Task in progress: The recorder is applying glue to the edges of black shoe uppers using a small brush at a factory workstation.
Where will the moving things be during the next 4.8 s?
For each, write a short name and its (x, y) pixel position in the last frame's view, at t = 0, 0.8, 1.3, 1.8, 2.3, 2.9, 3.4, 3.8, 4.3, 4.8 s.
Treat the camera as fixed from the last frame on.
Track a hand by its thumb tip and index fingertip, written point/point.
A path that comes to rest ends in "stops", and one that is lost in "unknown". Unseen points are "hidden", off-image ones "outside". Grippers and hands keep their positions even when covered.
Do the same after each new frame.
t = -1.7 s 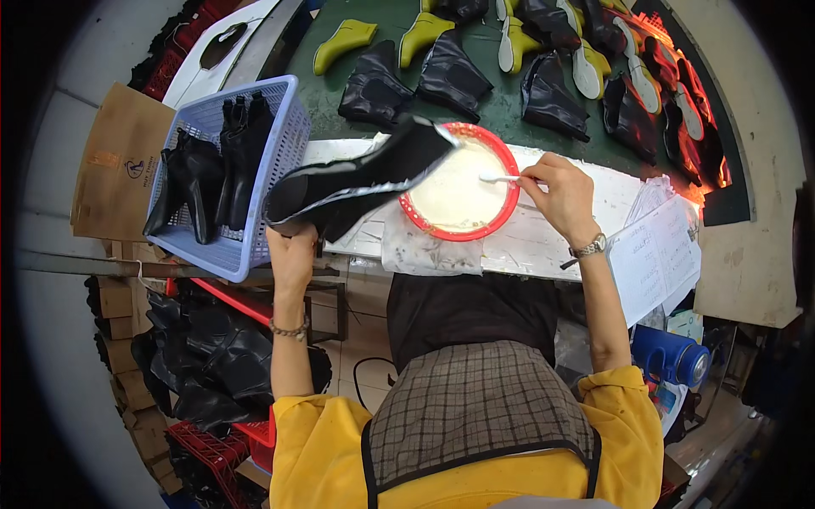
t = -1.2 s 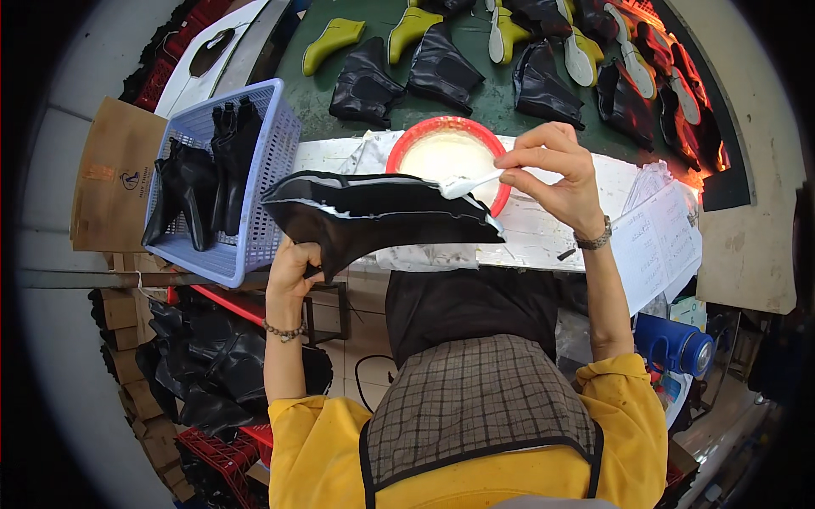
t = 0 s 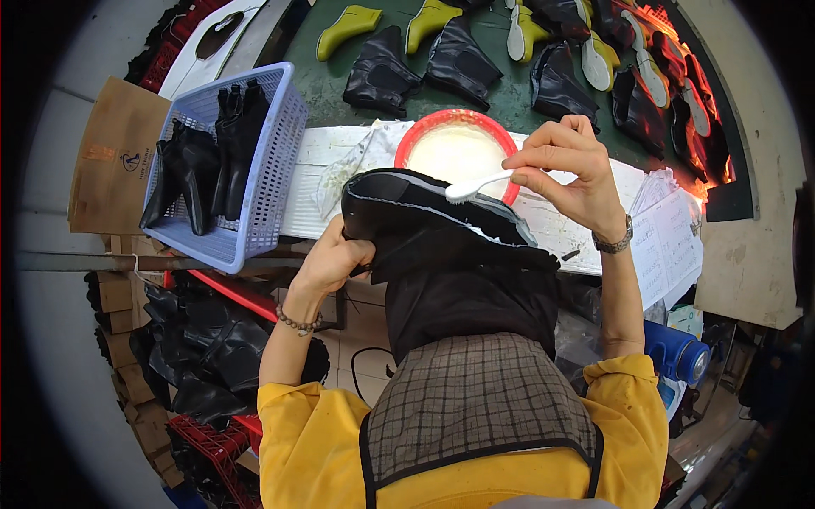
white glue toothbrush: (492, 178) (544, 111) (545, 139) (548, 137) (556, 131) (552, 128) (515, 161) (511, 178) (521, 175) (471, 187)
black boot upper: (433, 232) (373, 132) (389, 2) (396, 12) stops
black boot upper: (252, 134) (252, 134) (252, 134) (252, 134) (246, 127) (211, 95) (351, 193) (361, 191) (339, 202) (388, 272)
left hand: (367, 250)/(378, 234) (346, 194)/(352, 178) (373, 26)/(375, 10) (304, 3)/(305, 8) (259, 147)/(214, 113) (200, 126)/(178, 122) (304, 221)/(326, 205) (359, 146)/(293, 145) (339, 162)/(326, 138) (415, 242)/(422, 228)
right hand: (514, 181)/(513, 168) (549, 130)/(544, 127) (540, 156)/(539, 159) (546, 153)/(545, 167) (548, 142)/(548, 161) (544, 140)/(542, 153) (530, 168)/(530, 159) (523, 184)/(526, 179) (539, 185)/(539, 180) (489, 189)/(488, 174)

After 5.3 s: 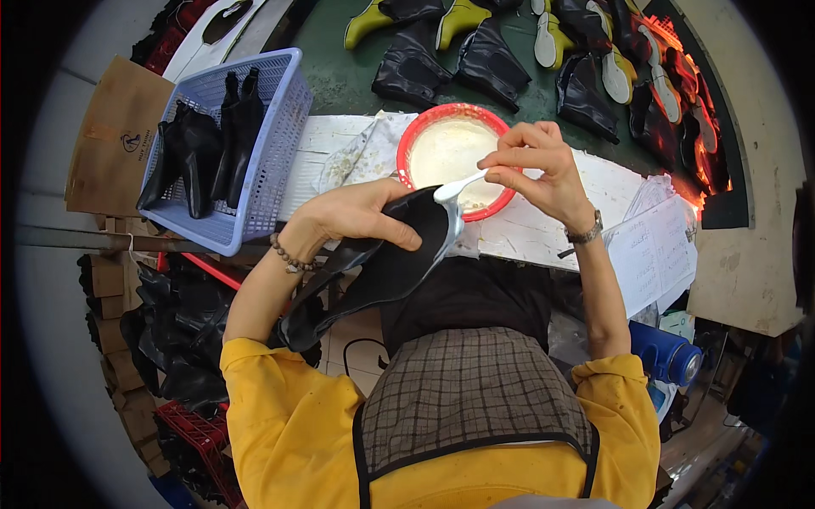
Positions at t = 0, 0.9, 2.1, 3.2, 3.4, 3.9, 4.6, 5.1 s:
white glue toothbrush: (474, 178) (379, 227) (493, 153) (486, 186) (480, 197) (509, 165) (506, 178) (503, 171)
black boot upper: (382, 261) (353, 143) (409, 142) (406, 116) (396, 109) (354, 161) (356, 214) (350, 217)
left hand: (419, 250)/(422, 233) (336, 76)/(338, 80) (385, 216)/(379, 143) (384, 180)/(369, 94) (382, 166)/(361, 85) (332, 243)/(341, 190) (286, 290)/(307, 210) (289, 278)/(308, 212)
right hand: (489, 182)/(488, 165) (391, 233)/(385, 184) (514, 163)/(512, 151) (503, 192)/(505, 171) (499, 204)/(499, 183) (522, 166)/(526, 163) (521, 182)/(520, 169) (519, 175)/(515, 167)

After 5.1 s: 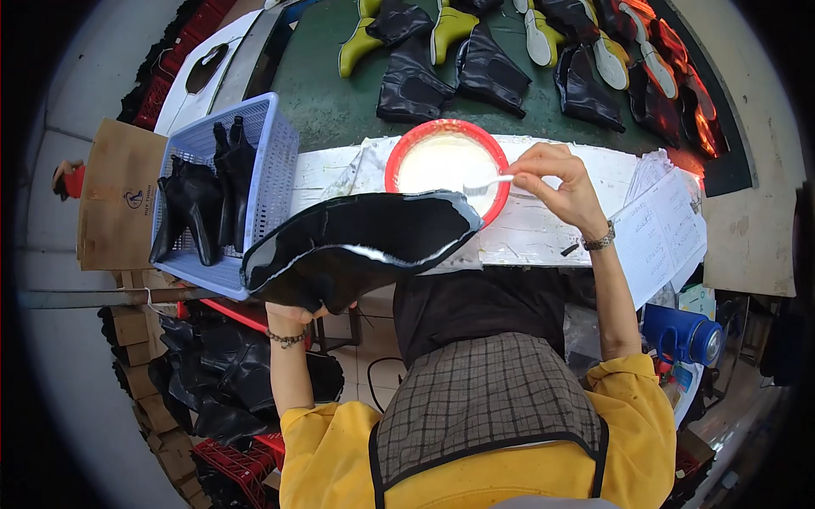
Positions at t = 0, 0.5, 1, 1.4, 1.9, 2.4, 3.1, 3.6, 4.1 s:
white glue toothbrush: (497, 181) (467, 174) (455, 185) (426, 189) (518, 188) (482, 175) (455, 158) (511, 91) (529, 124)
black boot upper: (354, 248) (382, 246) (419, 259) (442, 261) (374, 243) (359, 156) (379, 180) (322, 177) (304, 72)
left hand: (304, 314)/(314, 248) (317, 311)/(366, 251) (355, 306)/(410, 265) (369, 317)/(423, 278) (320, 323)/(349, 246) (367, 221)/(343, 172) (385, 254)/(362, 218) (343, 254)/(337, 216) (308, 82)/(317, 83)
right hand: (512, 183)/(508, 176) (495, 168)/(493, 157) (480, 178)/(476, 166) (452, 181)/(445, 166) (526, 190)/(525, 178) (504, 185)/(501, 162) (479, 170)/(476, 156) (518, 118)/(512, 117) (523, 144)/(525, 140)

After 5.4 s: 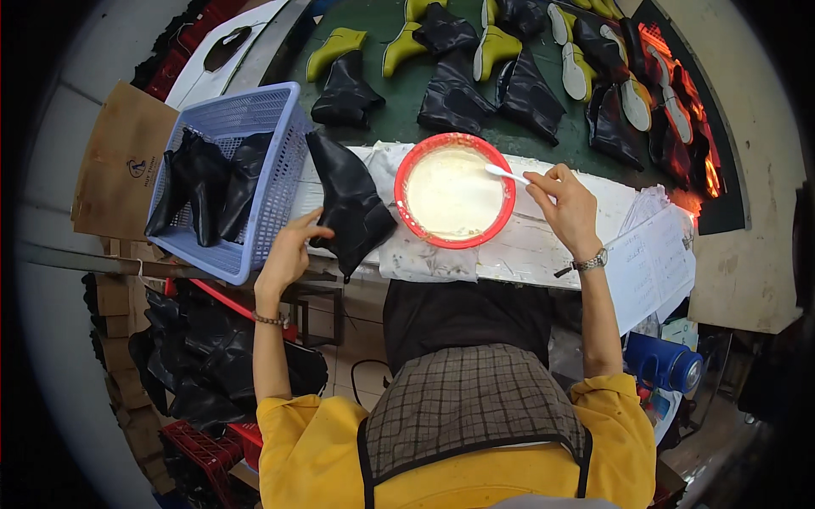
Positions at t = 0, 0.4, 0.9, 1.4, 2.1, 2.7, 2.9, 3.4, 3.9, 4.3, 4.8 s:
white glue toothbrush: (514, 177) (505, 196) (482, 179) (456, 201) (509, 186) (460, 197) (483, 146) (465, 219) (501, 183) (473, 174) (470, 176)
black boot upper: (349, 204) (357, 200) (367, 253) (377, 234) (363, 195) (387, 183) (404, 194) (387, 136) (349, 180) (366, 215) (381, 230)
left hand: (308, 238)/(325, 216) (371, 165)/(306, 136) (389, 219)/(386, 202) (378, 189)/(375, 180) (363, 260)/(341, 178) (361, 250)/(349, 193) (383, 260)/(361, 202) (381, 192)/(341, 149) (318, 237)/(313, 214) (309, 245)/(328, 230) (302, 251)/(326, 226)
right hand: (530, 188)/(529, 178) (524, 202)/(524, 192) (502, 182)/(498, 170) (471, 206)/(469, 193) (522, 194)/(525, 190) (480, 201)/(481, 191) (497, 163)/(499, 152) (488, 224)/(486, 209) (516, 181)/(518, 177) (498, 184)/(497, 171) (491, 181)/(488, 170)

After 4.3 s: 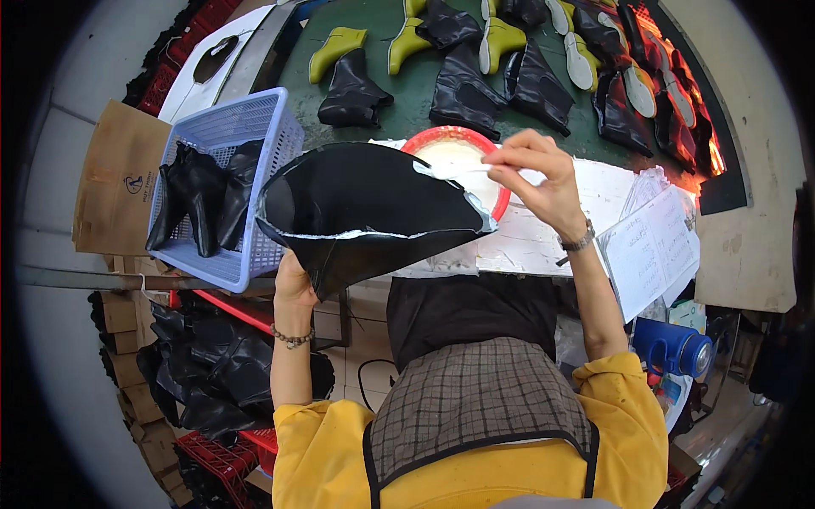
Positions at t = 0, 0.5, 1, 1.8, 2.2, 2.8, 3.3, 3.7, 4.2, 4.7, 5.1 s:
white glue toothbrush: (469, 168) (466, 170) (487, 185) (459, 170) (437, 180) (532, 132) (540, 139) (531, 131) (516, 139) (504, 187) (505, 178)
black boot upper: (363, 216) (379, 230) (358, 226) (413, 243) (459, 271) (376, 80) (393, 18) stops
black boot upper: (241, 190) (241, 190) (241, 190) (241, 190) (241, 190) (241, 190) (241, 190) (249, 177) (191, 173) (354, 199) (357, 203)
left hand: (307, 251)/(325, 234) (301, 258)/(324, 230) (314, 261)/(317, 234) (355, 280)/(360, 259) (389, 305)/(389, 293) (355, 119)/(360, 96) (342, 26)/(332, 1) (261, 177)/(233, 164) (225, 191)/(237, 174) (378, 207)/(393, 189) (388, 212)/(341, 144)
right hand: (495, 177)/(493, 163) (488, 174)/(484, 163) (505, 182)/(506, 176) (485, 170)/(481, 159) (464, 171)/(459, 159) (533, 152)/(529, 152) (542, 159)/(537, 159) (532, 152)/(530, 152) (529, 158)/(525, 154) (521, 196)/(521, 190) (522, 192)/(522, 186)

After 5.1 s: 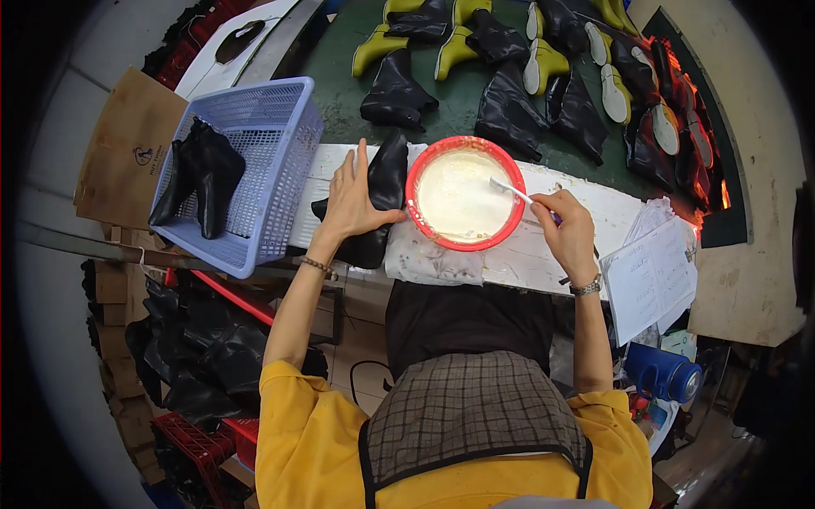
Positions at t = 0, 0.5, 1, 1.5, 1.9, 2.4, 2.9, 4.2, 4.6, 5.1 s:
white glue toothbrush: (520, 193) (527, 197) (487, 197) (508, 200) (512, 199) (473, 200) (495, 165) (511, 195) (489, 181) (507, 200)
black boot upper: (372, 201) (362, 233) (390, 253) (373, 192) (381, 193) (398, 180) (414, 186) (381, 161) (386, 220) (371, 216)
left hand: (399, 213)/(361, 140) (375, 199)/(371, 191) (399, 219)/(399, 209) (385, 171)/(351, 138) (365, 253)/(357, 181) (364, 246)/(362, 185) (379, 260)/(379, 196) (362, 225)/(345, 162) (325, 271)/(359, 223) (307, 277)/(338, 219)
right hand: (535, 209)/(535, 203) (540, 207)/(540, 197) (503, 206)/(502, 189) (521, 202)/(523, 196) (527, 203)/(531, 201) (492, 208)/(492, 198) (511, 177)/(513, 163) (524, 196)/(525, 192) (512, 186)/(512, 173) (522, 197)/(524, 190)

